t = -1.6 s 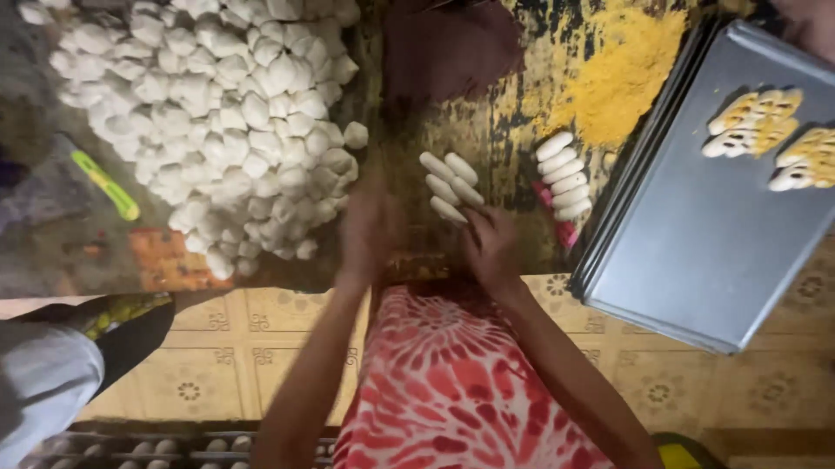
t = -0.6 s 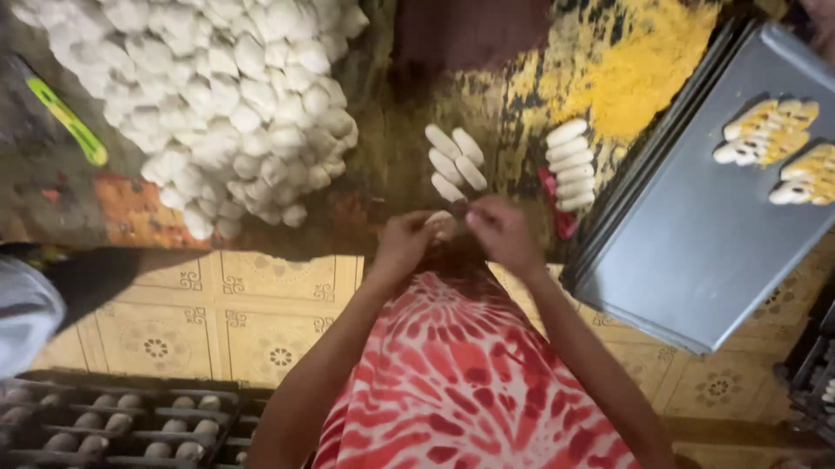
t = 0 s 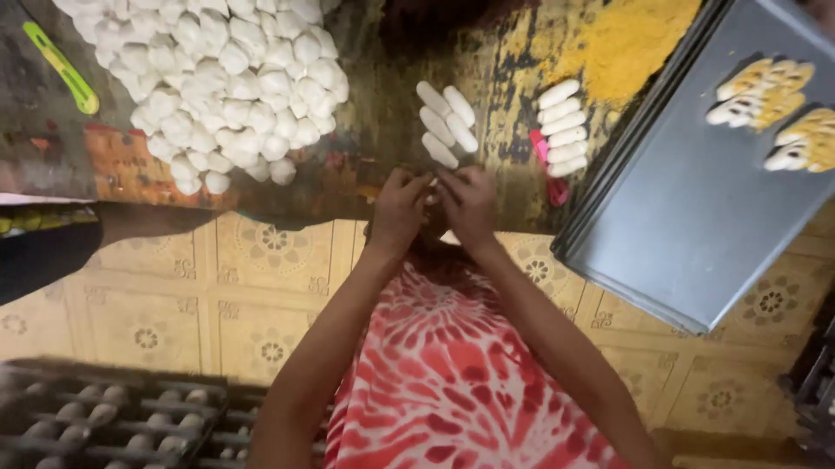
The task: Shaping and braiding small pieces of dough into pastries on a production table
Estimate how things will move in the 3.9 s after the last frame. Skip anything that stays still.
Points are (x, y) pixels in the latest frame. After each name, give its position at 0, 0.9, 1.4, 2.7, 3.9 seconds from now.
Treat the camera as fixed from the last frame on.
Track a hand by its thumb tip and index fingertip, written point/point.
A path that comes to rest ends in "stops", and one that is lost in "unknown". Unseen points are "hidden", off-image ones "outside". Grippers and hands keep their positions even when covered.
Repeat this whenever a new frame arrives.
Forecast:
small white dough piece: (432, 193) (431, 191) (439, 187) (439, 136) hidden
left hand: (425, 191)/(429, 171) (433, 195)/(430, 180) (442, 197)/(437, 185) (457, 187)/(468, 144) (461, 133)/(467, 98)
right hand: (440, 189)/(440, 175) (437, 203)/(438, 181) (448, 208)/(451, 190) (520, 169)/(529, 156) (468, 150)/(477, 114)

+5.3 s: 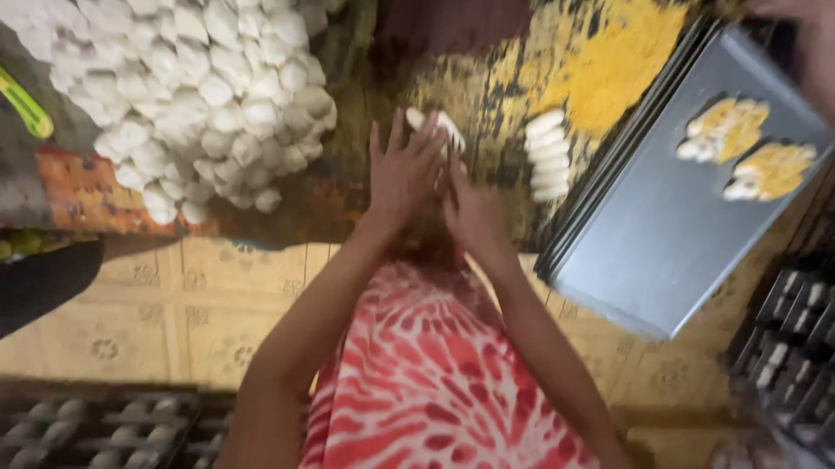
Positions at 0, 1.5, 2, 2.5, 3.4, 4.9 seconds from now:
red utility knife: hidden (437, 233) hidden hidden hidden (491, 202)
cluster of dough rolls: (438, 141) (440, 152) (439, 151) (443, 157) (529, 134) (672, 220)
left hand: (441, 158)/(446, 130) (422, 169)/(427, 144) (416, 160)/(419, 131) (423, 187)/(430, 120) (528, 106)/(536, 115) (759, 217)/(715, 215)
right hand: (448, 197)/(449, 155) (425, 210)/(426, 170) (421, 204)/(423, 165) (487, 184)/(499, 163) (546, 169)/(590, 149) (702, 256)/(712, 244)

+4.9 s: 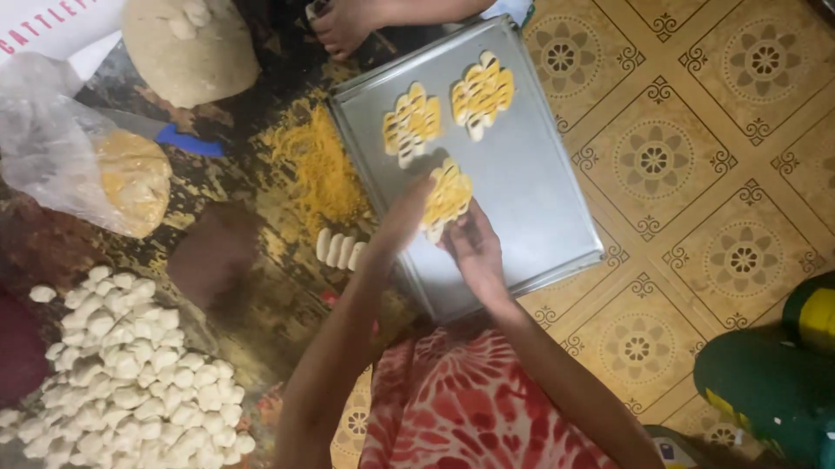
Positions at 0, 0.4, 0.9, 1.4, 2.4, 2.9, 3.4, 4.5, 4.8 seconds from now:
cluster of dough rolls: (342, 250) (352, 252) (361, 240) (297, 374) (290, 373) (293, 380) (254, 330) (264, 337) (269, 335)
left hand: (442, 167)/(446, 177) (327, 239)/(318, 228) (335, 240)/(339, 224) (285, 394)/(276, 384) (245, 328)/(235, 326) (280, 396)/(268, 386) (261, 340)/(249, 340) (279, 350)/(264, 348) (278, 351)/(255, 345)
right hand: (452, 223)/(466, 196) (400, 282)/(400, 257) (363, 282)/(374, 255) (304, 384)/(294, 359) (273, 319)/(267, 310) (310, 372)/(305, 344) (270, 347)/(266, 336) (278, 359)/(278, 350) (317, 329)/(323, 316)

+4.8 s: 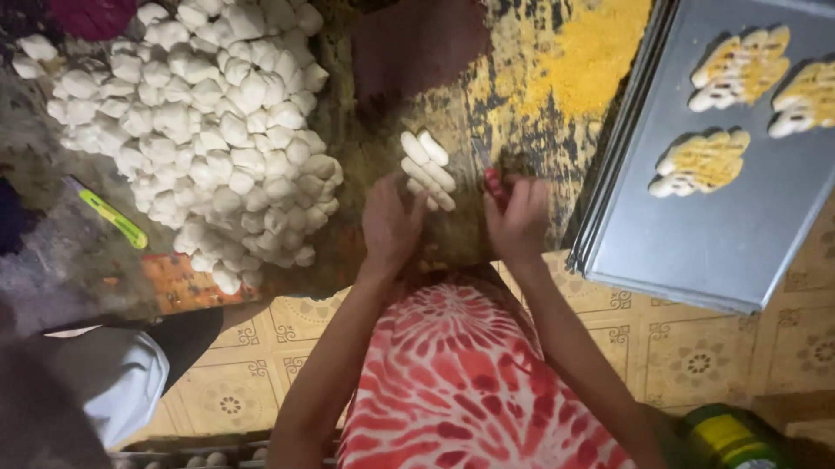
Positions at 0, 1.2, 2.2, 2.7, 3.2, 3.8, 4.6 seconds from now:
cluster of dough rolls: (427, 169) (422, 156) (424, 151) (425, 163) (426, 165) (424, 162) (422, 171)
left hand: (427, 191)/(402, 170) (438, 192)/(441, 164) (429, 177)/(427, 151) (421, 186)/(423, 160) (413, 189)/(415, 161) (409, 182)/(409, 156) (400, 182)/(400, 157)
right hand: (481, 198)/(496, 189) (436, 227)/(436, 185) (424, 205)/(425, 168) (430, 255)/(428, 224) (412, 228)/(412, 190) (403, 216)/(403, 177) (414, 256)/(410, 215)

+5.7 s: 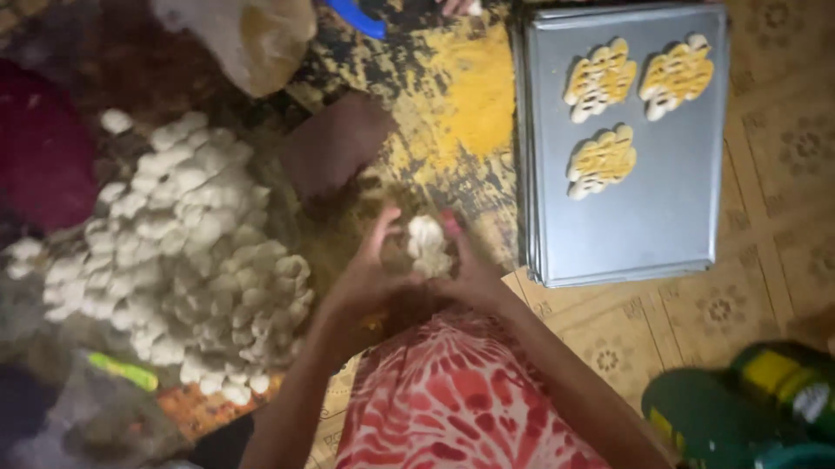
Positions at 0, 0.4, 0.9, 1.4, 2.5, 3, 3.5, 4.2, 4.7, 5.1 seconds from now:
cluster of dough rolls: (428, 246) (434, 169) (455, 132) (468, 136) (672, 177) stops
pile of yellow crumbs: (475, 94) (475, 94) (475, 94) (475, 94) (475, 94) (475, 94) (475, 94) (463, 109) (446, 121) (439, 124)
left hand: (419, 272)/(396, 208) (424, 145)/(439, 139) (479, 160)/(496, 133) (460, 121)/(465, 120) (554, 208)/(527, 174) (549, 210)/(530, 177) (546, 215)/(532, 180) (543, 211)/(526, 178) (541, 227)/(526, 207) (538, 216)/(523, 191)
right hand: (408, 290)/(431, 231) (475, 235)/(516, 194) (493, 259)/(506, 236) (541, 229)/(548, 203) (724, 181)/(742, 187) (704, 208)/(696, 220) (500, 95)/(525, 59) (477, 36)/(492, 7) (468, 77)/(488, 39) (472, 110)/(488, 79)

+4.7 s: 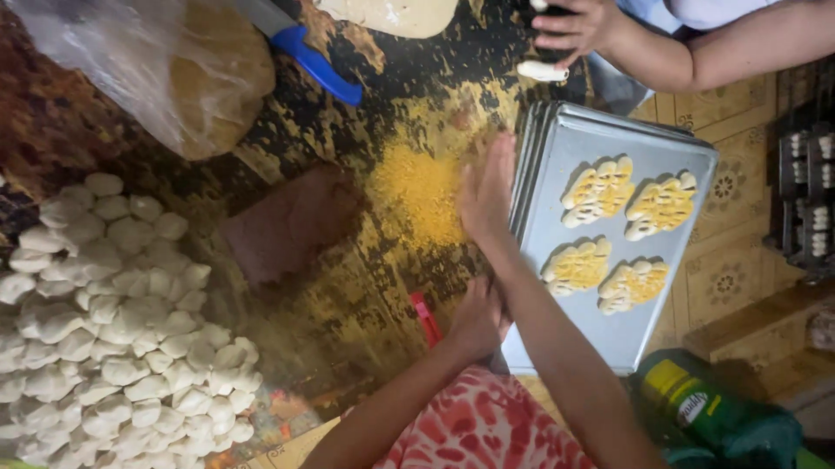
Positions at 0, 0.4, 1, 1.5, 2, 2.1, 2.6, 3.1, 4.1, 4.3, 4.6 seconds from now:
red utility knife: (425, 317) (425, 317) (425, 317) (425, 317) (431, 312) (425, 309) (449, 272) stops
stack of metal baking trays: (607, 240) (602, 252) (621, 257) (620, 251) (553, 262) stops
small white dough piece: hidden hidden hidden hidden hidden hidden (232, 338) (315, 366) (353, 383) (360, 362) (360, 369)
left hand: (511, 319)/(497, 290) (512, 316)/(497, 282) (525, 315)/(512, 283) (526, 324)/(505, 298) (222, 246)/(205, 223) (204, 234)/(181, 217) (243, 346)/(227, 330) (320, 374)/(315, 355) (355, 367)/(357, 370) (365, 352)/(364, 345) (363, 379)/(357, 366)
right hand: (455, 165)/(482, 127) (454, 193)/(474, 159) (671, 262)/(660, 263) (675, 235)/(657, 237) (427, 340)/(449, 298) (412, 347)/(418, 315) (352, 277)/(350, 262) (330, 252)/(332, 248) (373, 409)/(356, 408) (368, 379)/(362, 356) (368, 365)/(366, 360)

